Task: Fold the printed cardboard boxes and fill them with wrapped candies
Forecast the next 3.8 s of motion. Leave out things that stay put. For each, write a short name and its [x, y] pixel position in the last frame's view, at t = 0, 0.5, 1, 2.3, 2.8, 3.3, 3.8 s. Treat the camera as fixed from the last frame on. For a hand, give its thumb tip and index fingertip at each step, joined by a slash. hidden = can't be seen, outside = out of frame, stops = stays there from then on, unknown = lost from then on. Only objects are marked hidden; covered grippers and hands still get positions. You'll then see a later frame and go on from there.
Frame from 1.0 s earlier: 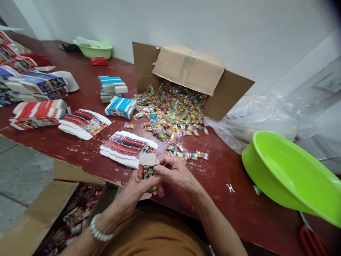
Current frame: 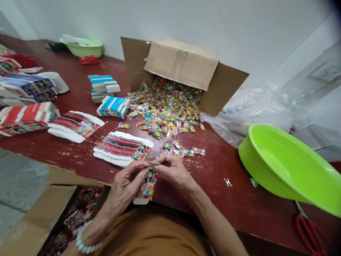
red printed candy box: [146, 185] [144, 184] [146, 184] [142, 188] [140, 189] stops
wrapped colorful candy packet: [199, 151] [199, 151] [199, 151] [154, 173] hidden hidden hidden
left hand: [150, 169]/[147, 166] [144, 162]/[155, 166] [145, 163]/[156, 165] [145, 196]/[151, 181] [146, 172]/[154, 175] [145, 166]/[153, 162] [143, 164]/[156, 161]
right hand: [152, 167]/[153, 164] [150, 168]/[148, 169] [152, 168]/[150, 170] [157, 169]/[153, 165] [152, 168]/[149, 168] [148, 175]/[148, 177] [145, 177]/[151, 176]

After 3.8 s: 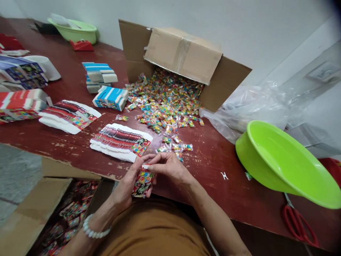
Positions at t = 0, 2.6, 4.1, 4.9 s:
red printed candy box: [140, 147] [140, 148] [147, 168] [141, 176]
left hand: [144, 156]/[155, 154] [103, 177]/[94, 164] [152, 174]/[138, 153] [143, 161]/[143, 157]
right hand: [146, 168]/[151, 169] [144, 140]/[151, 139] [150, 161]/[155, 148] [150, 161]/[151, 161]

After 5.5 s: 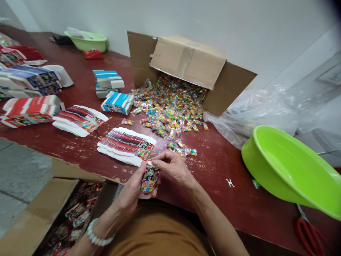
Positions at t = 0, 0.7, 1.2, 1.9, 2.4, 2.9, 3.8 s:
red printed candy box: [149, 180] [146, 184] [152, 199] [135, 186] [150, 182] [150, 186] [146, 186]
wrapped colorful candy packet: [191, 151] [191, 151] [191, 151] [193, 150] [155, 170] hidden hidden
left hand: [148, 161]/[159, 174] [150, 162]/[156, 175] [157, 196]/[160, 174] [141, 187]/[144, 179] [158, 184]/[158, 171] [155, 166]/[160, 174] [151, 164]/[156, 158]
right hand: [151, 162]/[153, 163] [148, 171]/[148, 173] [154, 179]/[150, 182] [195, 148]/[194, 150] [158, 168]/[155, 169] [155, 173]/[154, 165] [148, 173]/[150, 173]

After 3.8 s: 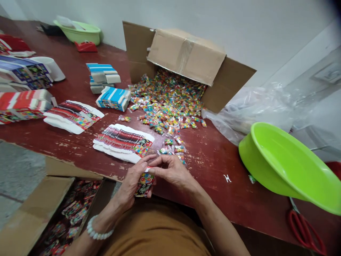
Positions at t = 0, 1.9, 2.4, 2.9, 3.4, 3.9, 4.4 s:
red printed candy box: [142, 147] [141, 150] [143, 168] [150, 162] [149, 173] stops
left hand: [149, 161]/[154, 155] [125, 161]/[123, 148] [157, 174]/[155, 178] [154, 163]/[144, 150] [150, 162]/[146, 160] [150, 157]/[158, 168] [150, 157]/[157, 153]
right hand: [146, 170]/[148, 170] [152, 138]/[157, 139] [152, 150]/[153, 146] [154, 152]/[154, 154] [153, 154]/[156, 156] [154, 159]/[153, 160] [155, 160]/[155, 162]

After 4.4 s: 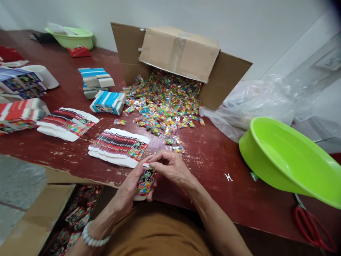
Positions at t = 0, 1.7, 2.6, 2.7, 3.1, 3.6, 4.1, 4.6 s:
red printed candy box: [145, 181] [112, 225] [144, 179] [145, 181] [143, 183] [142, 187] stops
wrapped colorful candy packet: hidden [180, 158] [147, 172] hidden hidden hidden hidden hidden
left hand: [144, 162]/[154, 157] [114, 226]/[114, 219] [149, 187]/[149, 165] [149, 188]/[151, 164] [152, 189]/[152, 163] [146, 168]/[146, 157] [142, 165]/[151, 160] [142, 164]/[152, 160]
right hand: [150, 165]/[150, 167] [180, 160]/[179, 156] [153, 168]/[149, 156] [153, 171]/[142, 163] [150, 171]/[139, 163] [144, 173]/[146, 172] [142, 176]/[145, 173] [140, 175]/[138, 171]

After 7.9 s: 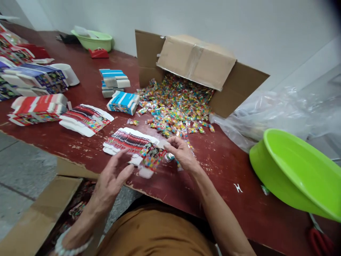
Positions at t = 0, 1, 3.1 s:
red printed candy box: [152, 158] [161, 174] [151, 189]
left hand: [133, 166]/[132, 154] [161, 171]/[148, 157] [155, 166]/[167, 167]
right hand: [161, 145]/[165, 145] [163, 163]/[164, 159] [156, 169]/[156, 172]

